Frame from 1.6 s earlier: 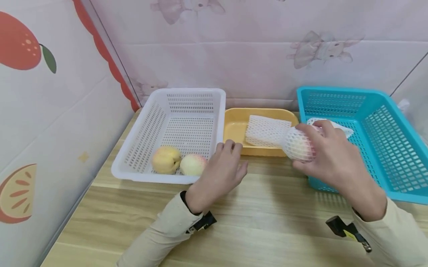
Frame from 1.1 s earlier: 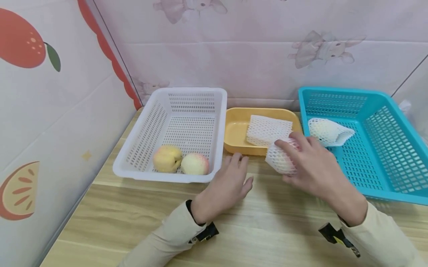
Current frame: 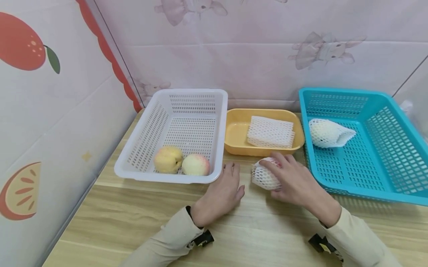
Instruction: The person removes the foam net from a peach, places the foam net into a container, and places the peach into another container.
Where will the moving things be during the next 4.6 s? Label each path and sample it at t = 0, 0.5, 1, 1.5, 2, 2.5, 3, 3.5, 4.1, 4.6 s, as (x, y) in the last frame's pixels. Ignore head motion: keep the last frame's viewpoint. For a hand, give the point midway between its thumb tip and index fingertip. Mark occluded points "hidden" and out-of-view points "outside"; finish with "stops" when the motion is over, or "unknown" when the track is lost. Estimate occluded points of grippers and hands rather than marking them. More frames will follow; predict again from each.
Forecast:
pink and cream peach: (268, 174) (268, 174) (268, 174) (269, 174) (269, 175) (267, 174) (266, 174) (263, 174) (253, 172) (240, 165)
white foam net: (265, 174) (265, 174) (265, 175) (267, 174) (268, 175) (266, 174) (266, 174) (266, 175) (262, 173) (261, 163)
left hand: (238, 175) (237, 175) (237, 175) (237, 175) (238, 174) (243, 174) (248, 169) (250, 177) (247, 181) (241, 167)
right hand: (262, 177) (261, 176) (261, 174) (265, 174) (266, 175) (264, 175) (263, 175) (263, 172) (264, 170) (274, 164)

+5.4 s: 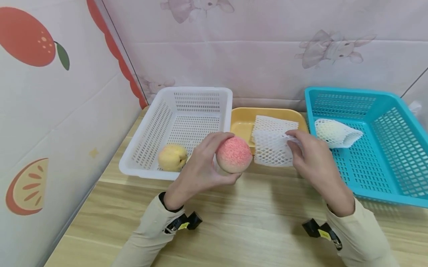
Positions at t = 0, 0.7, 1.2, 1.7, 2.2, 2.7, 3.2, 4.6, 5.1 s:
pink and cream peach: (234, 155) (233, 156) (232, 155) (232, 155) (232, 156) (232, 155) (232, 155) (196, 137) (197, 137)
white foam net: (273, 148) (269, 138) (267, 131) (265, 132) (265, 132) (264, 132) (272, 127) (277, 132) (277, 132)
left hand: (234, 156) (233, 156) (232, 156) (232, 156) (232, 156) (231, 156) (231, 156) (198, 137) (198, 137)
right hand: (284, 139) (281, 124) (278, 119) (273, 124) (276, 124) (269, 131) (265, 139) (227, 135) (227, 136)

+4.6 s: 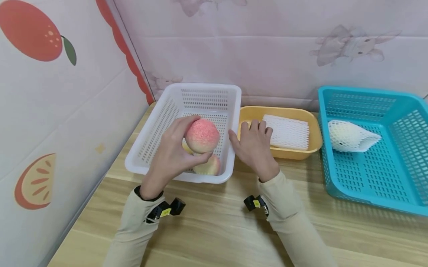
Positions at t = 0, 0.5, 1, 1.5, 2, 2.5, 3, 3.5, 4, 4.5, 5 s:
pink and cream peach: (202, 136) (202, 136) (198, 135) (196, 133) (197, 130) (203, 121) (211, 132) (213, 142) stops
left hand: (204, 135) (203, 135) (201, 135) (197, 132) (197, 129) (203, 121) (210, 135) (213, 142) (213, 136) (211, 133) (215, 134)

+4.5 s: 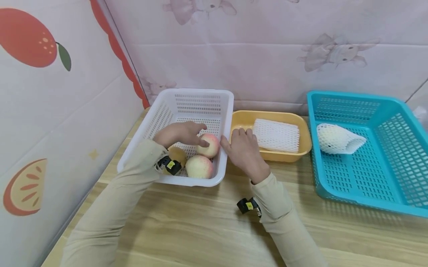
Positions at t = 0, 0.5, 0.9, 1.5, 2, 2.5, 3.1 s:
left hand: (205, 136) (209, 137) (214, 144) (222, 143) (233, 142) (254, 148) unknown
right hand: (225, 140) (226, 138) (230, 137) (245, 136) (262, 131) (287, 129) unknown

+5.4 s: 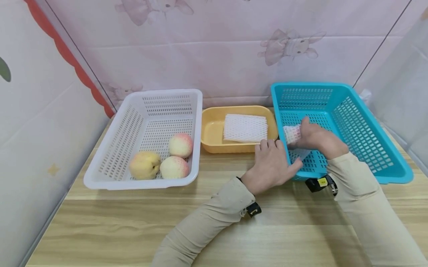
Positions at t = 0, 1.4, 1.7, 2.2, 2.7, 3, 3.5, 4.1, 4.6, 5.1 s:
pink and cream peach: (294, 135) (297, 134) (301, 132) (304, 125) (298, 121) (282, 126) (263, 142) (249, 160) (250, 162) (254, 163)
white foam net: (292, 136) (295, 136) (299, 135) (301, 130) (291, 127) (276, 133) (256, 149) (243, 164) (243, 167) (246, 167)
left hand: (285, 157) (285, 155) (284, 153) (269, 153) (246, 155) (239, 153) (230, 158) (216, 166) (215, 169) (217, 167)
right hand: (293, 134) (289, 132) (292, 131) (294, 123) (285, 120) (269, 126) (251, 141) (241, 155) (243, 157) (248, 153)

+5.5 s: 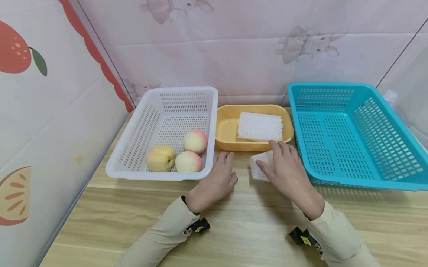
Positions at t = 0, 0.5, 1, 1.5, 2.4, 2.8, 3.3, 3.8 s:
pink and cream peach: (269, 163) (270, 163) (271, 164) (258, 164) (248, 154) (241, 154) (230, 147) (205, 137)
white foam net: (261, 165) (265, 163) (263, 167) (254, 166) (249, 159) (248, 157) (257, 147) (262, 126)
left hand: (230, 163) (230, 164) (236, 166) (241, 171) (241, 162) (234, 158) (223, 150) (202, 138)
right hand: (262, 151) (265, 164) (272, 165) (250, 164) (251, 158) (255, 154) (266, 141) (268, 118)

